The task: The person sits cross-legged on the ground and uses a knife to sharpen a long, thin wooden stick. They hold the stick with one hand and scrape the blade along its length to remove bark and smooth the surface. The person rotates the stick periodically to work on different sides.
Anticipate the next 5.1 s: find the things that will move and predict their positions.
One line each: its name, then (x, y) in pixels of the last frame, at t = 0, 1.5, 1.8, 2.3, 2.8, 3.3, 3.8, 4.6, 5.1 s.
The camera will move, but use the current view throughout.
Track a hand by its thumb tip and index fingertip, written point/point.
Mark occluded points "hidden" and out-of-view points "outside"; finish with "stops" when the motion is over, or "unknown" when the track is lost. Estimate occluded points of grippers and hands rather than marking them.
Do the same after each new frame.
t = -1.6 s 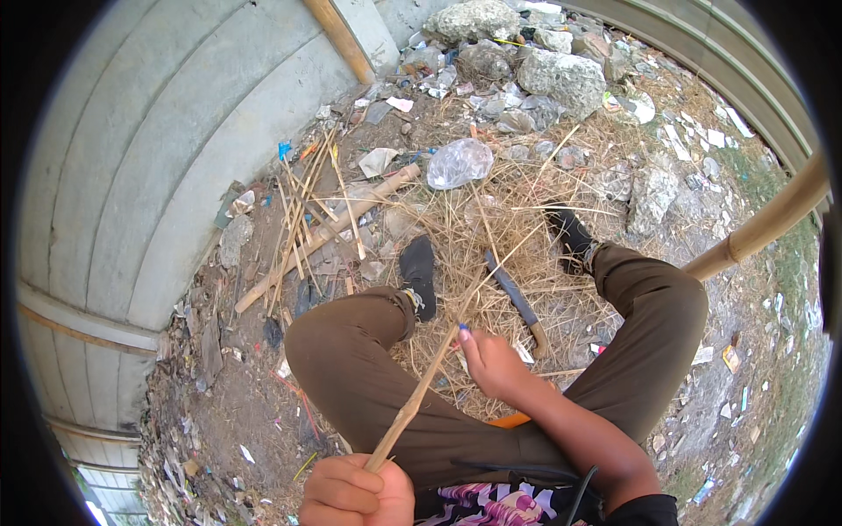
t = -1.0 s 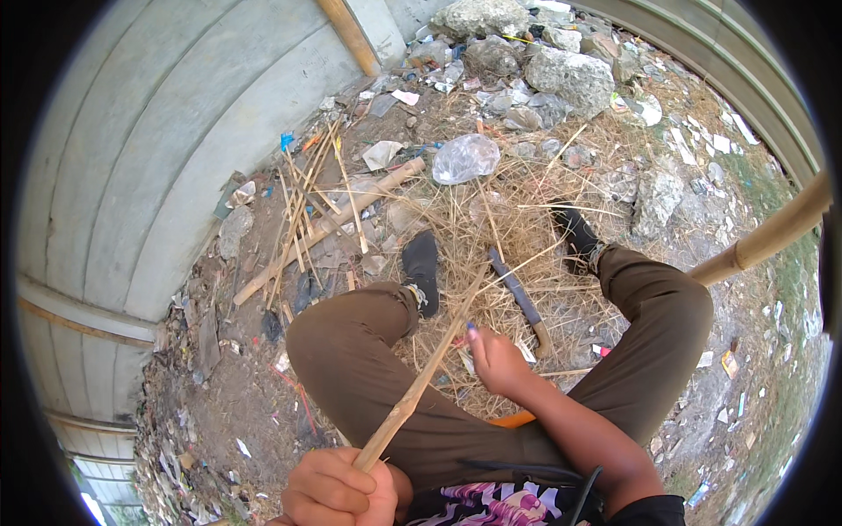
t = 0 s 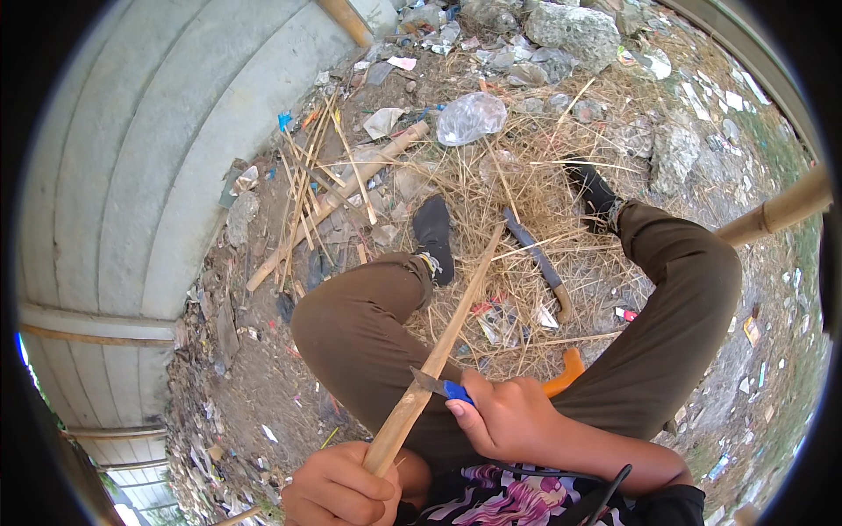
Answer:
long thin bamboo stick: (432, 368) (425, 347) (437, 344) (415, 343) (420, 353) (449, 345) (421, 385) (444, 278) (481, 242)
blue utility knife: (455, 392) (432, 400) (457, 353) (429, 363) (432, 367) (470, 340) (457, 333) (469, 235) (517, 182)
left hand: outside outside outside outside/(244, 502) outside/(292, 518) outside outside (451, 524)/(443, 507) (473, 306)/(492, 323)
right hand: (449, 408)/(477, 397) (444, 395)/(473, 388) (463, 355)/(486, 361) (428, 380)/(452, 366) (432, 381)/(452, 362) (473, 346)/(480, 351) (427, 350)/(429, 368) (443, 255)/(446, 254) (497, 198)/(486, 199)

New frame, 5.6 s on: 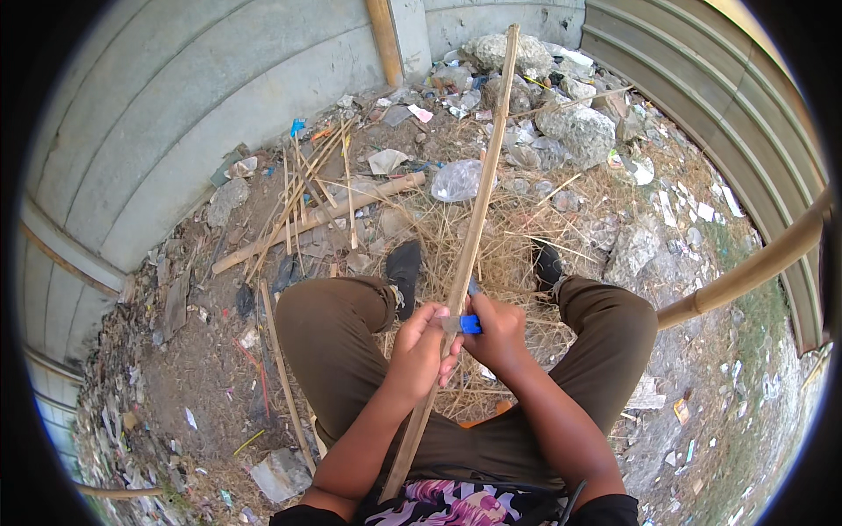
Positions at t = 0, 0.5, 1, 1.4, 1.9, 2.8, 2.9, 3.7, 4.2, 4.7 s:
long thin bamboo stick: (460, 279) (446, 277) (477, 258) (467, 267) (477, 260) (501, 246) (477, 249) (422, 242) (438, 246) (447, 252)
blue utility knife: (470, 323) (462, 306) (492, 278) (480, 291) (490, 277) (555, 197) (542, 219) (478, 270) (483, 274) (464, 308)
left hand: (444, 307)/(456, 321) (431, 309)/(446, 327) (461, 315)/(465, 334) (457, 320)/(456, 335) (460, 323)/(460, 342) (460, 345)/(457, 360) (459, 335)/(455, 346) (436, 309)/(430, 313) (428, 303)/(440, 319) (432, 316)/(447, 337)
right hand: (462, 310)/(474, 313) (469, 291)/(475, 295) (491, 269)/(500, 275) (487, 281)/(492, 283) (498, 264)/(505, 268) (535, 211)/(550, 228) (524, 220)/(536, 239) (484, 285)/(467, 266) (479, 287)/(476, 293) (450, 321)/(480, 309)

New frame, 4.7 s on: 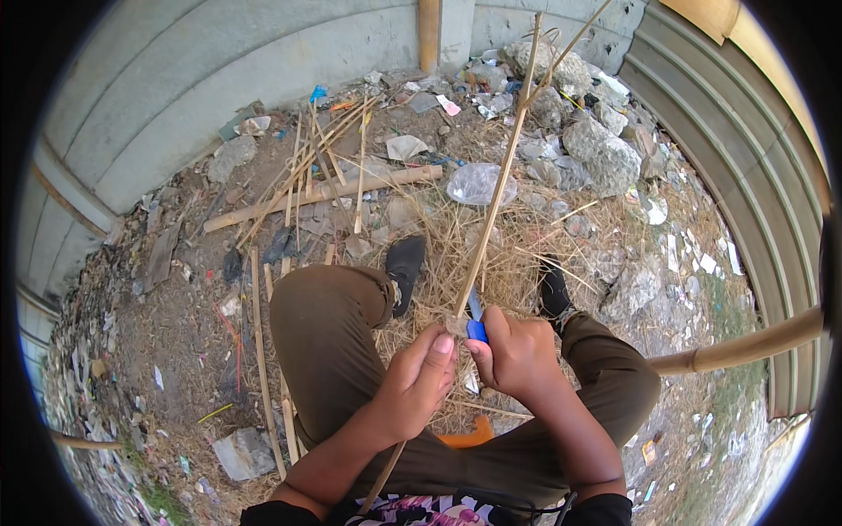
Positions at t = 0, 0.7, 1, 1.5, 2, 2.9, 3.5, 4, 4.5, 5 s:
long thin bamboo stick: (474, 270) (588, 302) (472, 257) (473, 262) (485, 261) (621, 325) (508, 252) (516, 244) (527, 249) (558, 262)
blue utility knife: (478, 330) (557, 257) (502, 309) (461, 348) (473, 340) (637, 245) (502, 302) (508, 318) (523, 315) (574, 273)
left hand: (447, 337)/(456, 360) (500, 405)/(497, 406) (447, 354)/(448, 347) (438, 361)/(437, 354) (445, 367)/(445, 364) (494, 440)/(493, 430) (471, 327)/(483, 345) (465, 338)/(476, 372) (471, 345)/(483, 380) (492, 357)/(499, 389)
right hand: (461, 342)/(493, 334) (560, 263)/(550, 286) (497, 322)/(504, 324) (447, 359)/(479, 349) (456, 351)/(492, 338) (635, 245)/(608, 259) (494, 313)/(509, 312) (492, 326)/(520, 320) (503, 321)/(537, 311) (568, 286)/(569, 290)

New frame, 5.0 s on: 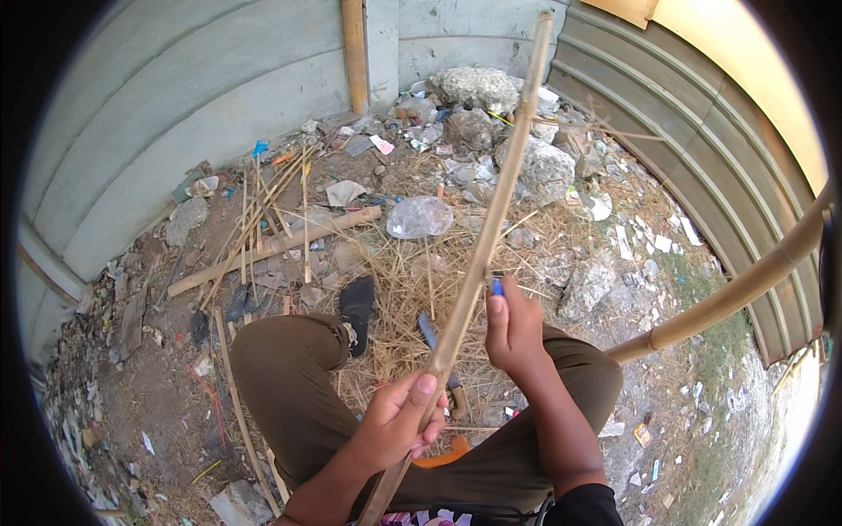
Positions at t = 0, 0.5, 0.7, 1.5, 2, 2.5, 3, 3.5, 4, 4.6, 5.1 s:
long thin bamboo stick: (474, 280) (418, 272) (421, 271) (476, 285) (426, 270) (447, 269) (477, 276) (521, 301) (433, 262) (462, 270) (543, 294)
blue utility knife: (497, 287) (430, 339) (434, 338) (515, 252) (443, 332) (446, 352) (490, 305) (570, 232) (432, 351) (456, 342) (548, 234)
left hand: (425, 376)/(442, 405) (394, 363)/(408, 387) (397, 364)/(410, 388) (425, 387)/(435, 413) (383, 371)/(408, 405) (396, 375)/(411, 420) (418, 381)/(424, 425) (450, 402)/(446, 438) (387, 363)/(402, 405) (410, 378)/(418, 419) (455, 416)/(456, 449)
right hand: (491, 300)/(498, 303) (418, 346)/(450, 342) (420, 346)/(452, 340) (491, 270)/(509, 278) (426, 349)/(441, 341) (426, 365)/(457, 345) (474, 311)/(493, 305) (567, 240)/(561, 250) (426, 357)/(448, 344) (441, 349)/(468, 334) (537, 246)/(537, 259)

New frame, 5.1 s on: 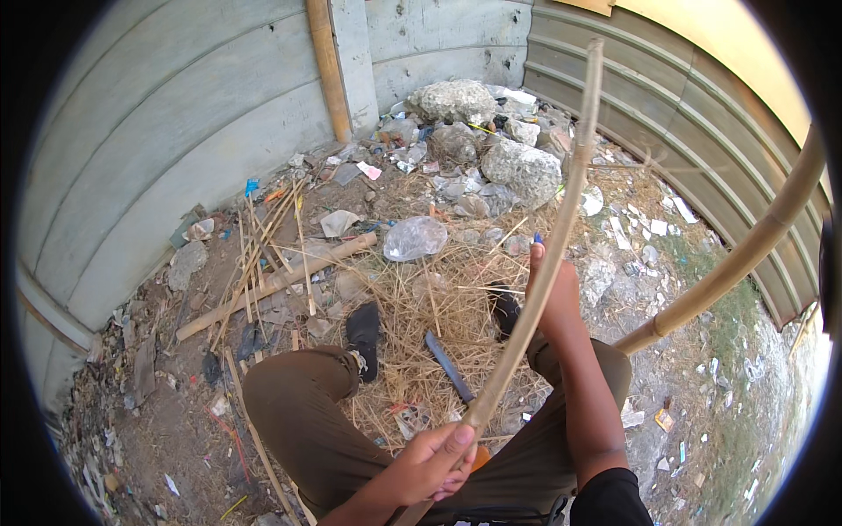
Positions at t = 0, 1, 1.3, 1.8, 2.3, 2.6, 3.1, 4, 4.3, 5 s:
long thin bamboo stick: (537, 300) (422, 288) (425, 288) (488, 300) (489, 296) (441, 279) (470, 289) (508, 296) (433, 281) (432, 284)
blue utility knife: (537, 241) (434, 375) (436, 371) (518, 261) (518, 264) (443, 370) (481, 318) (548, 221) (447, 335) (451, 339)
left hand: (465, 428)/(471, 459) (401, 395)/(415, 422) (406, 394)/(417, 424) (443, 410)/(448, 440) (442, 405)/(449, 436) (405, 396)/(422, 431) (428, 406)/(437, 442) (454, 417)/(455, 450) (401, 391)/(418, 424) (405, 398)/(416, 433)
right hand: (527, 254)/(530, 266) (419, 389)/(450, 371) (421, 384)/(455, 363) (502, 272)/(515, 275) (510, 275)/(513, 283) (431, 378)/(456, 361) (465, 328)/(492, 320) (551, 228)/(540, 246) (441, 345)/(460, 336) (440, 349)/(467, 336)

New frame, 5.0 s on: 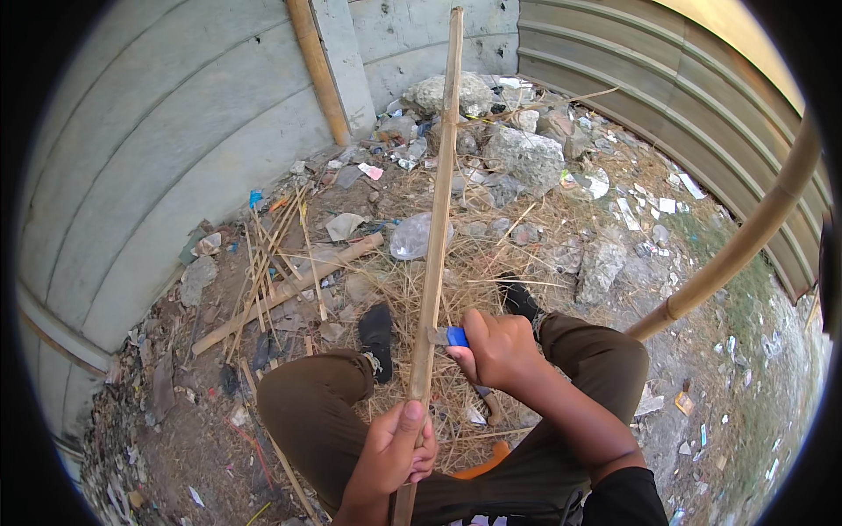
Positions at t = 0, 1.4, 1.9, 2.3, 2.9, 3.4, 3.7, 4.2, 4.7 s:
long thin bamboo stick: (432, 283) (430, 280) (437, 287) (439, 291) (442, 291) (425, 306) (504, 313) (431, 294) (505, 318)
blue utility knife: (457, 337) (443, 359) (450, 351) (452, 345) (456, 330) (434, 323) (449, 335) (478, 357) (526, 288)
left hand: (412, 400)/(426, 434) (415, 402)/(426, 429) (424, 402)/(432, 428) (426, 400)/(434, 426) (426, 398)/(435, 423) (423, 384)/(428, 406) (461, 408)/(463, 428) (417, 388)/(429, 412) (471, 410)/(471, 438)
right hand: (445, 348)/(472, 333) (433, 371)/(461, 356) (438, 363)/(473, 348) (442, 356)/(474, 342) (445, 344)/(469, 328) (426, 327)/(436, 326) (481, 255)/(478, 270) (449, 336)/(467, 352) (512, 291)/(519, 302)

